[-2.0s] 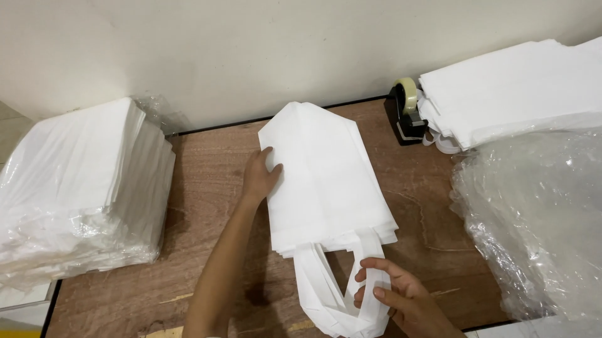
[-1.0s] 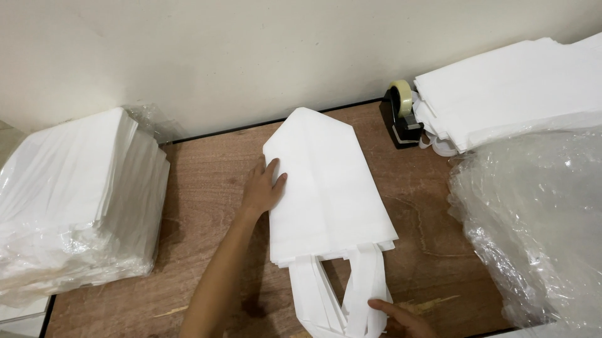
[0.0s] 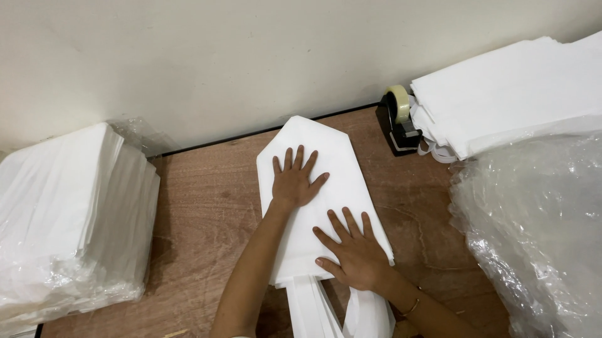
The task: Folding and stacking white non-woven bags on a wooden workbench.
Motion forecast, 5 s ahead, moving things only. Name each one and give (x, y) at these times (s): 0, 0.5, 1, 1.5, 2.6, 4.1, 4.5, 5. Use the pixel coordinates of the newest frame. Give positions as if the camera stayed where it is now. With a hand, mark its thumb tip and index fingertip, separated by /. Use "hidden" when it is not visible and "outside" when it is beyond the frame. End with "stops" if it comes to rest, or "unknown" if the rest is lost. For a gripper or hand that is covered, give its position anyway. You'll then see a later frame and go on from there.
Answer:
white non-woven bag: (510, 92) (510, 92) (510, 92) (521, 71) (419, 108) (321, 197) stops
right hand: (317, 260)/(316, 229) (411, 148)/(414, 133) (449, 146)/(451, 136) (532, 86)/(524, 78) (481, 245)/(509, 200) outside/(375, 307) (324, 275)/(322, 238) (411, 185)/(408, 168)

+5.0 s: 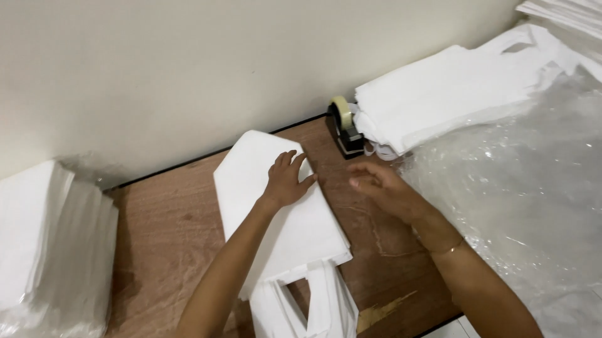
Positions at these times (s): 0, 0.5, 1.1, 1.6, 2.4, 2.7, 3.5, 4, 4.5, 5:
white non-woven bag: (440, 96) (440, 96) (429, 91) (424, 89) (385, 96) (317, 178) (278, 211) (278, 204) stops
left hand: (316, 177)/(305, 156) (417, 135)/(409, 124) (404, 150)/(407, 144) (420, 139)/(415, 132) (297, 76)/(328, 85) (251, 121)/(254, 102) (225, 182)/(221, 174) (227, 169)/(213, 155) (260, 179)/(245, 162) (266, 185)/(255, 167)
right hand: (350, 183)/(349, 168) (451, 116)/(456, 111) (441, 121)/(449, 128) (443, 111)/(444, 116) (457, 97)/(437, 83) (408, 134)/(372, 125) outside/(355, 284) (343, 328)/(344, 303) (319, 296)/(320, 263) (318, 301)/(308, 266)

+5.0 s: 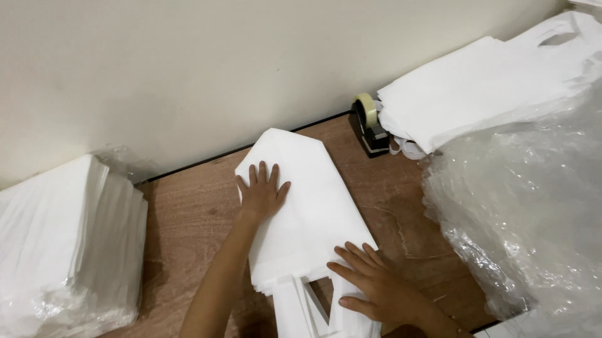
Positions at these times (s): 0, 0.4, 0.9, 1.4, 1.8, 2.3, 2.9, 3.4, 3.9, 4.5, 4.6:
white non-woven bag: (466, 92) (466, 92) (466, 92) (466, 90) (450, 132) (432, 132) (280, 144) (297, 203) (303, 202) (295, 199) (295, 199)
left hand: (289, 182)/(277, 164) (379, 158)/(380, 136) (418, 143)/(424, 132) (468, 150)/(474, 134) (418, 104)/(393, 112) (380, 105)/(370, 93) (227, 135)/(197, 118) (251, 190)/(236, 175) (260, 195)/(244, 184) (302, 188)/(290, 168) (302, 190)/(290, 170)
right hand: (341, 301)/(330, 264) (451, 162)/(441, 155) (448, 135)/(445, 134) (482, 104)/(485, 100) (495, 125)/(488, 107) (490, 167)/(471, 145) (361, 261)/(351, 205) (357, 322)/(348, 297) (368, 330)/(360, 301) (319, 283)/(310, 249) (321, 285)/(312, 251)

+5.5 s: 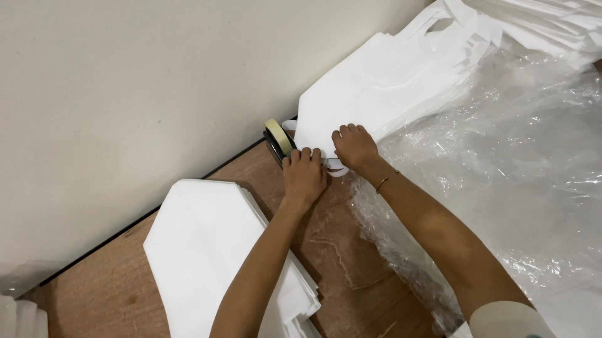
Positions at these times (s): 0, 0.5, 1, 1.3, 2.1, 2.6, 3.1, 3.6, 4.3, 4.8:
white non-woven bag: (372, 92) (366, 89) (365, 91) (342, 32) (175, 177) (207, 291) (224, 270) (221, 265) stops
white non-woven bag: hidden hidden hidden (360, 108) (360, 108) (360, 108) (360, 108) (360, 108) (360, 108) (362, 88)
left hand: (324, 168)/(317, 154) (325, 165)/(324, 153) (312, 168)/(307, 156) (307, 156)/(293, 137) (45, 179)/(26, 173) (148, 277)/(138, 269) (169, 273)/(161, 270) (218, 249)/(198, 224) (274, 198)/(259, 172) (319, 164)/(311, 143)
right hand: (337, 150)/(338, 137) (338, 152)/(341, 146) (338, 140)/(340, 138) (370, 66)/(363, 63) (352, 163)/(244, 165) outside outside outside/(241, 325) (332, 167)/(328, 151) (341, 124)/(343, 128)

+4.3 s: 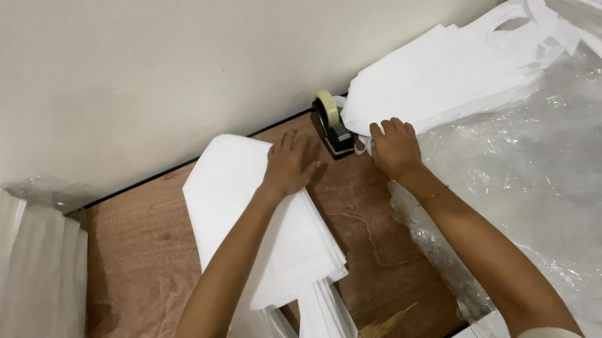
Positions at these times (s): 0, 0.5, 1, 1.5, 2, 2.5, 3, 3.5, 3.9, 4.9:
white non-woven bag: (425, 80) (431, 67) outside (309, 92) (233, 228) (254, 225) (263, 227) stops
white non-woven bag: hidden hidden (431, 94) (431, 94) (431, 94) (431, 94) (431, 94) (431, 94) (431, 94) (439, 12)
left hand: (320, 164)/(308, 137) (368, 139)/(363, 117) (377, 83)/(321, 27) (176, 19)/outside (190, 202)/(177, 194) (209, 216)/(197, 214) (255, 206)/(236, 178) (295, 181)/(280, 153) (362, 154)/(361, 133) (350, 126)/(329, 94)
right hand: (374, 148)/(374, 131) (392, 106)/(393, 111) outside outside/(477, 8) (316, 328)/(321, 272) outside/(322, 321) (275, 303)/(267, 265) (344, 195)/(343, 183) (381, 133)/(383, 121) (484, 42)/(460, 38)

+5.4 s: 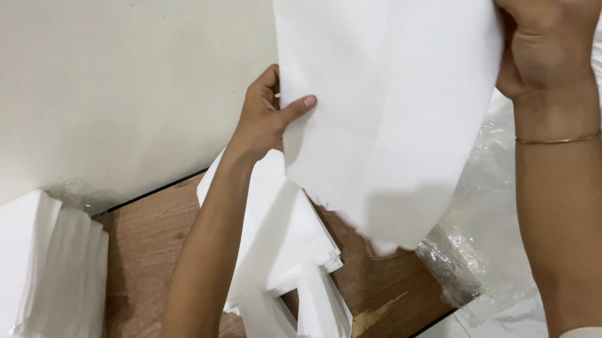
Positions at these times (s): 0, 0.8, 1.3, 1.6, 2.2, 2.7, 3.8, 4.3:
white non-woven bag: (381, 103) (256, 211) (260, 215) (258, 215) (267, 218) stops
white non-woven bag: (402, 104) (402, 104) (402, 104) (402, 104) (402, 104) (402, 104) (386, 55) (247, 137)
left hand: (311, 98)/(294, 87) (214, 206)/(201, 200) (218, 212)/(202, 209) (218, 213)/(201, 210) (271, 206)/(259, 189) (330, 169)/(323, 146) (336, 106)/(288, 57) (152, 106)/(143, 84)
right hand: (476, 11)/(477, 6) (318, 315)/(323, 258) (331, 332)/(320, 295) outside/(333, 297) (279, 282)/(272, 257) (363, 147)/(364, 139) (477, 35)/(472, 24) (366, 188)/(344, 166)

